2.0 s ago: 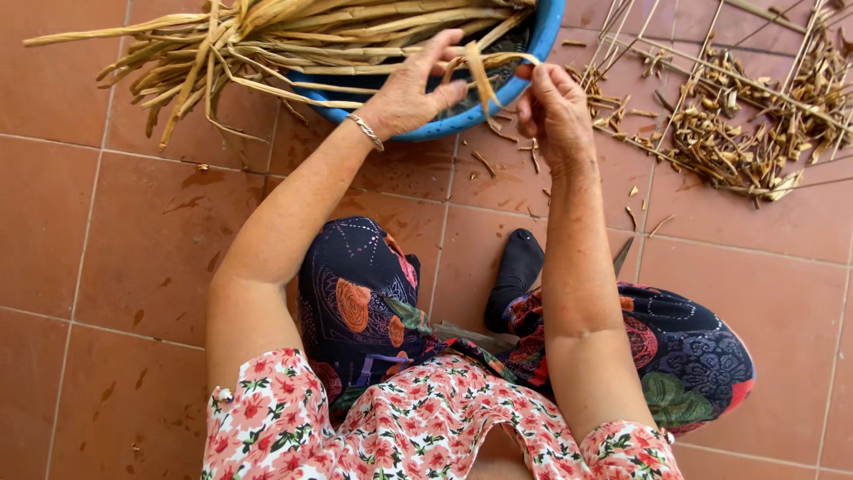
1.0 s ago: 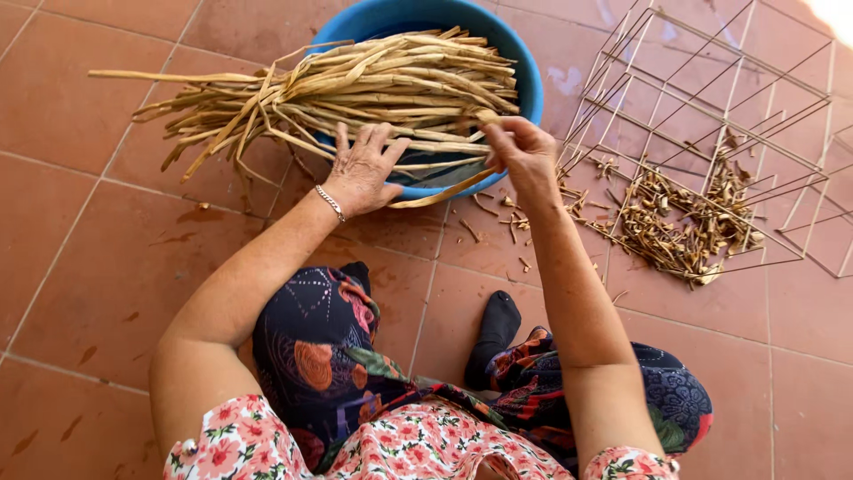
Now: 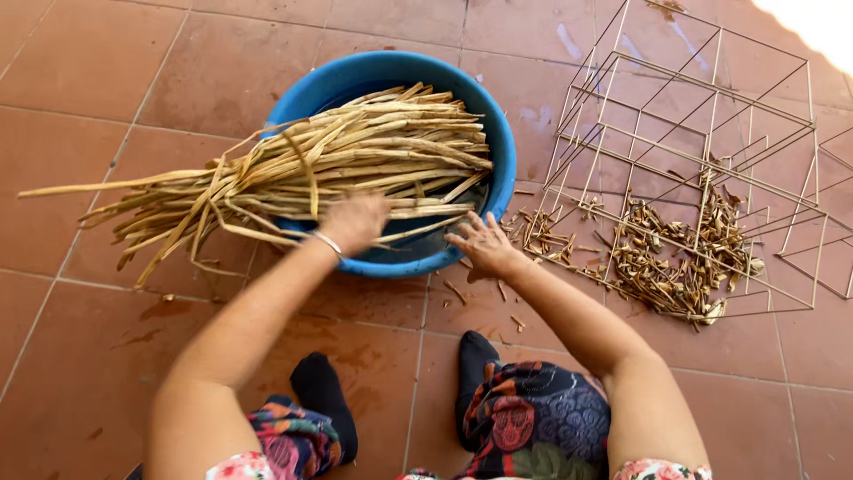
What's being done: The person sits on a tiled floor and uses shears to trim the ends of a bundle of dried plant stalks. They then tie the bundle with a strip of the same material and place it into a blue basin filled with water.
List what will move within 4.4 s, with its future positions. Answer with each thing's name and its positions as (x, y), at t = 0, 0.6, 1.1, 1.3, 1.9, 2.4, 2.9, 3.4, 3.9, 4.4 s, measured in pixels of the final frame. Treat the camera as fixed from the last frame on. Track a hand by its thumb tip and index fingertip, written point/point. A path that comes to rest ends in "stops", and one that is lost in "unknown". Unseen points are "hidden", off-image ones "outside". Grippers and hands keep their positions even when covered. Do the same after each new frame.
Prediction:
bundle of dried plant stalks: (320, 167) (320, 167) (320, 167) (320, 167) (354, 229) (346, 239) (350, 233) (357, 245) (349, 235) (335, 231)
round blue plastic basin: (386, 163) (388, 167) (397, 208) (403, 226) (410, 229) stops
thin curled strip of dried stalk: (397, 236) (415, 262) stops
left hand: (380, 207)/(377, 210) (383, 256)/(375, 260) (402, 301)/(394, 304) (411, 326)/(403, 328) (415, 324)/(427, 263) (422, 295)/(427, 251) (386, 279)/(373, 211) (381, 303)/(382, 240) (378, 249)/(388, 220) (332, 246)/(305, 184)
right hand: (470, 279)/(444, 235) (443, 260)/(437, 255) (464, 304)/(455, 298) (471, 328)/(466, 323) (462, 310)/(440, 238) (449, 292)/(435, 264) (474, 250)/(453, 214) (442, 279)/(426, 238) (451, 269)/(433, 239) (458, 290)/(441, 233)

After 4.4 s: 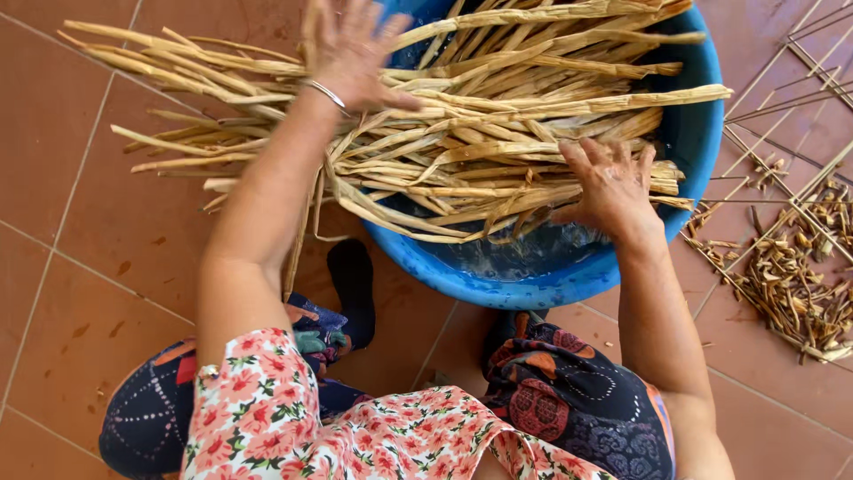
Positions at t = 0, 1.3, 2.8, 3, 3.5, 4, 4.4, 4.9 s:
bundle of dried plant stalks: (433, 120) (523, 99) (484, 145) (488, 155) (511, 164) stops
thin curled strip of dried stalk: (513, 213) (513, 213) (513, 213) (513, 213) (593, 219) (614, 242) (610, 256) (624, 279)
left hand: (418, 119)/(404, 20) (449, 147)/(452, 137) (435, 117)/(451, 101) (495, 195)/(502, 168) (518, 189)/(519, 171) (555, 197)/(561, 188) (553, 204)/(554, 210) (589, 159)/(587, 180)
right hand: (549, 221)/(559, 143) (534, 190)/(519, 140) (581, 185)/(579, 167) (558, 203)/(560, 185) (580, 196)/(585, 190) (586, 167)/(570, 178) (600, 162)/(589, 157) (626, 133)/(613, 130)

